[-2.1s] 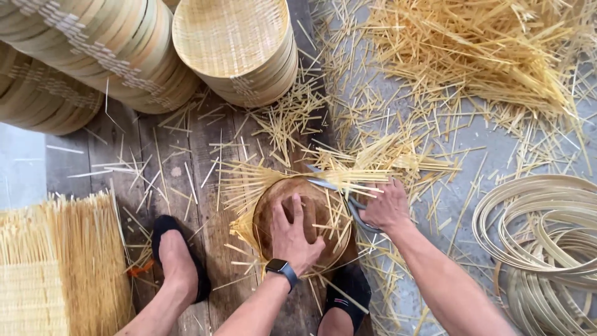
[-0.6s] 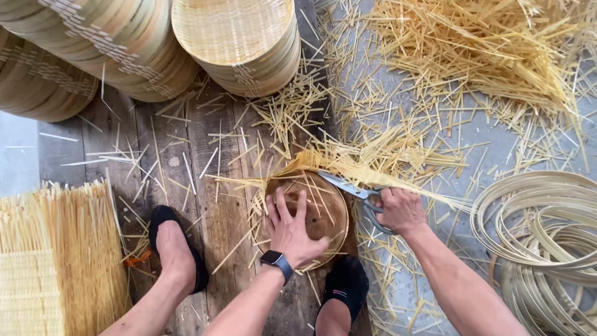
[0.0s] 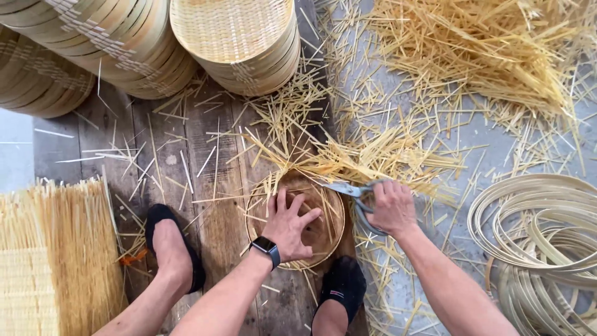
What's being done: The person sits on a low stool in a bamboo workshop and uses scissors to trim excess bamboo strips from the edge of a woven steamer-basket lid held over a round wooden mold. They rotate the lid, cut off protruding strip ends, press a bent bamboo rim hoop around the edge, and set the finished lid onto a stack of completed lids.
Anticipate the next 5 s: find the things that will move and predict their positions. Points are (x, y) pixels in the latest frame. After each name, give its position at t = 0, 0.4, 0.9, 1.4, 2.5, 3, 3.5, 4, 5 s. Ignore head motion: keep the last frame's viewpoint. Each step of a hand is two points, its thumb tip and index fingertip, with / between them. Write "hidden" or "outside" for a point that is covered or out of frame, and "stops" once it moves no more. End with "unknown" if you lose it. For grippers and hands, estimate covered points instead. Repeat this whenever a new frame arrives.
metal scissors: (355, 191) (356, 193) (359, 193) (353, 188) (424, 216) (448, 128) (406, 185) stops
bunch of bamboo trimmings: (392, 157) (392, 157) (392, 157) (392, 157) (387, 165) (456, 59) hidden hidden hidden
left hand: (308, 252)/(319, 210) (327, 231)/(286, 191) (318, 235)/(298, 188) (307, 245)/(311, 191) (296, 216)/(274, 174) (292, 160)/(284, 158) (297, 170)/(293, 165) (316, 174)/(308, 174) (265, 239)/(268, 237)
right hand: (363, 202)/(377, 193) (382, 200)/(387, 195) (375, 200)/(383, 193) (364, 202)/(381, 181) (412, 231)/(422, 234) (432, 149)/(450, 160) (371, 215)/(376, 205) (340, 214)/(344, 216) (335, 241)/(332, 239)

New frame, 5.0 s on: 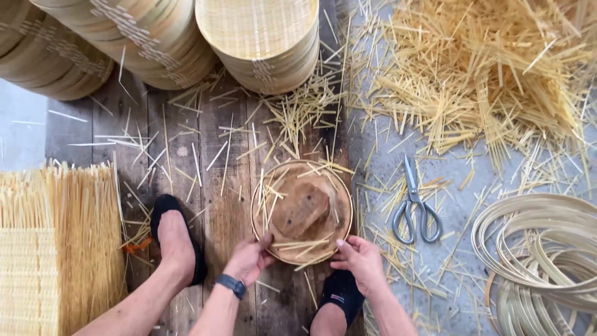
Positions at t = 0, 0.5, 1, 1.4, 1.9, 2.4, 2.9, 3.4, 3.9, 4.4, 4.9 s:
round wooden mold: (301, 211) (303, 198) (317, 198) (322, 201) (357, 217) (395, 219) (417, 219) (408, 224) (312, 195) (305, 198) (306, 195)
round woven bamboo lid: (301, 213) (303, 199) (299, 189) (300, 182) (286, 206) (287, 196) (291, 8) outside outside stops
woven bamboo mat: (28, 271) (28, 271) (28, 271) (28, 271) (28, 271) (28, 271) (28, 271) (28, 271) (28, 271) (12, 272) (14, 274)
left hand: (269, 232)/(272, 231) (285, 235)/(288, 231) (281, 228)/(269, 200) (290, 201)/(287, 181) (239, 200)/(253, 192) (263, 245)/(277, 228) (276, 85)/(288, 82) (269, 43)/(278, 39) (268, 190)/(262, 178) (102, 251)/(40, 239) (128, 243)/(33, 233)
right hand: (339, 240)/(336, 237) (334, 230)/(336, 231) (300, 233)/(352, 174) (311, 228)/(342, 182) (372, 232)/(372, 193) (414, 236)/(415, 205) (437, 238)/(437, 212) (428, 240)/(433, 218) (377, 201)/(350, 188) (346, 219)/(335, 225) (348, 216)/(337, 225)

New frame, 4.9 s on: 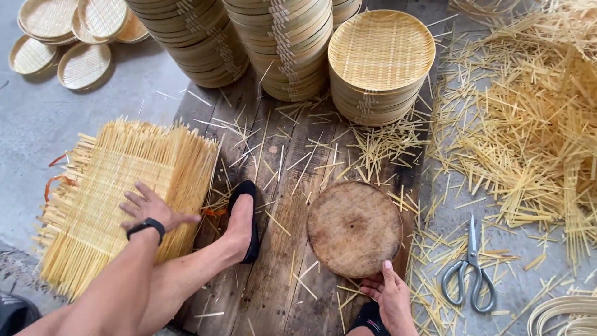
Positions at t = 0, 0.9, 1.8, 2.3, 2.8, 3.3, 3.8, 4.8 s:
woven bamboo mat: (117, 203) (116, 181) (118, 185) (121, 182) (122, 181) (119, 181) (111, 183) (370, 223)
left hand: (197, 214)/(139, 179) (172, 194)/(140, 172) (150, 195)/(137, 182) (152, 204)/(134, 191) (156, 207)/(143, 197) (156, 199)/(141, 188) (180, 147)/(160, 138) (379, 296)/(395, 278)
right hand: (389, 264)/(374, 269) (389, 265)/(372, 272) (387, 264)/(371, 270) (387, 264)/(372, 270) (386, 262)/(371, 268) (386, 262)/(371, 267) (390, 262)/(377, 268) (429, 248)/(409, 247)

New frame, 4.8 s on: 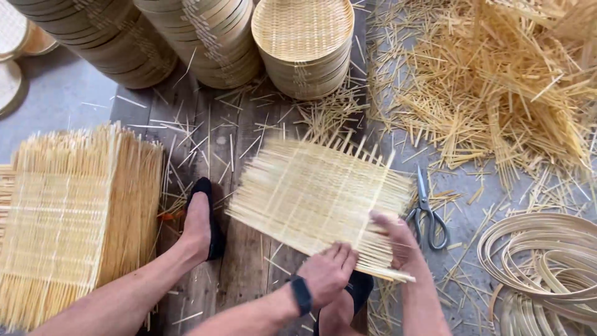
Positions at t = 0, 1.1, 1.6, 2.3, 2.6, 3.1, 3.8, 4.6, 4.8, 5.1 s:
woven bamboo mat: (320, 201) (314, 195) (317, 190) (322, 186) (323, 185) (324, 192) (313, 201) stops
bamboo rim hoop: hidden hidden hidden (581, 275) (569, 263) (569, 248) (408, 152) (320, 219) (313, 197) (314, 203)
left hand: (341, 268)/(353, 247) (303, 244)/(323, 205) (312, 243)/(333, 203) (316, 244)/(335, 203) (319, 242)/(336, 200) (324, 254)/(339, 211) (403, 220)/(411, 196) (260, 169)/(261, 184) (256, 172)/(260, 183) (265, 190)/(263, 187)
right hand: (382, 212)/(365, 215) (367, 207)/(369, 200) (376, 205)/(376, 199) (555, 324)/(558, 318) (558, 304)/(565, 299) (549, 280)/(555, 282) (426, 166)/(421, 183) (377, 196)/(369, 213) (377, 192)/(370, 189) (362, 203)/(366, 195)

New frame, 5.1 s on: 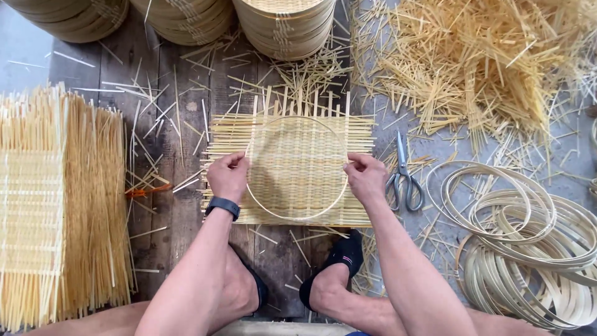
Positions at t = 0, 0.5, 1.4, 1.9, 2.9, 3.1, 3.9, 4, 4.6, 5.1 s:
metal scissors: (403, 172) (403, 172) (403, 172) (403, 172) (403, 172) (403, 172) (403, 172) (403, 172) (403, 172) (384, 184)
woven bamboo mat: (295, 168) (295, 168) (295, 168) (293, 170) (294, 173) (294, 170) (288, 174) (288, 181) (290, 149) (288, 156)
bamboo rim hoop: (298, 168) (296, 168) (297, 170) (295, 178) (294, 170) (295, 169) (288, 174) (288, 181) (299, 153) (292, 155)
left hand: (245, 156)/(242, 153) (245, 160)/(248, 158) (250, 162)/(245, 158) (273, 139)/(271, 133) (295, 118)/(289, 126) (297, 118)/(290, 129) (269, 123)/(258, 149) (271, 123)/(264, 149) (297, 189)/(305, 180) (309, 166)/(298, 121)
right hand: (346, 165)/(349, 157) (344, 166)/(348, 160) (345, 166)/(348, 162) (277, 208)/(285, 173) (310, 124)/(310, 126) (315, 115)/(319, 113) (320, 124)/(321, 139) (325, 129)/(324, 142) (397, 196)/(400, 197) (377, 207)/(384, 201)

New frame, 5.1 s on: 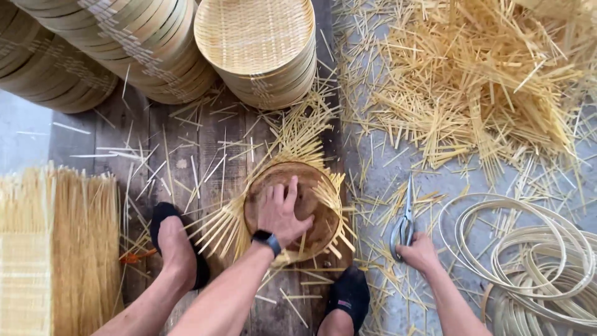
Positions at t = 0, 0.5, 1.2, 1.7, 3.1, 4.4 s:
metal scissors: (407, 222) (403, 265) (377, 224) (373, 205) (351, 198) (349, 198)
round wooden mold: (292, 208) (298, 206) (305, 213) (306, 215) (298, 222) (300, 220)
woven bamboo mat: (289, 211) (293, 211) (300, 218) (302, 220) (292, 224) (296, 222)
bamboo rim hoop: (292, 211) (297, 208) (305, 216) (306, 218) (298, 224) (299, 222)
left hand: (312, 219)/(295, 175) (318, 219)/(288, 176) (324, 213)/(282, 191) (325, 218)/(286, 189) (310, 242)/(310, 193) (312, 249)/(315, 214)
right hand: (400, 249)/(409, 242) (392, 269)/(409, 268) (387, 238)/(396, 234) (374, 219)/(392, 206) (357, 208)/(379, 200) (374, 206)/(380, 199)

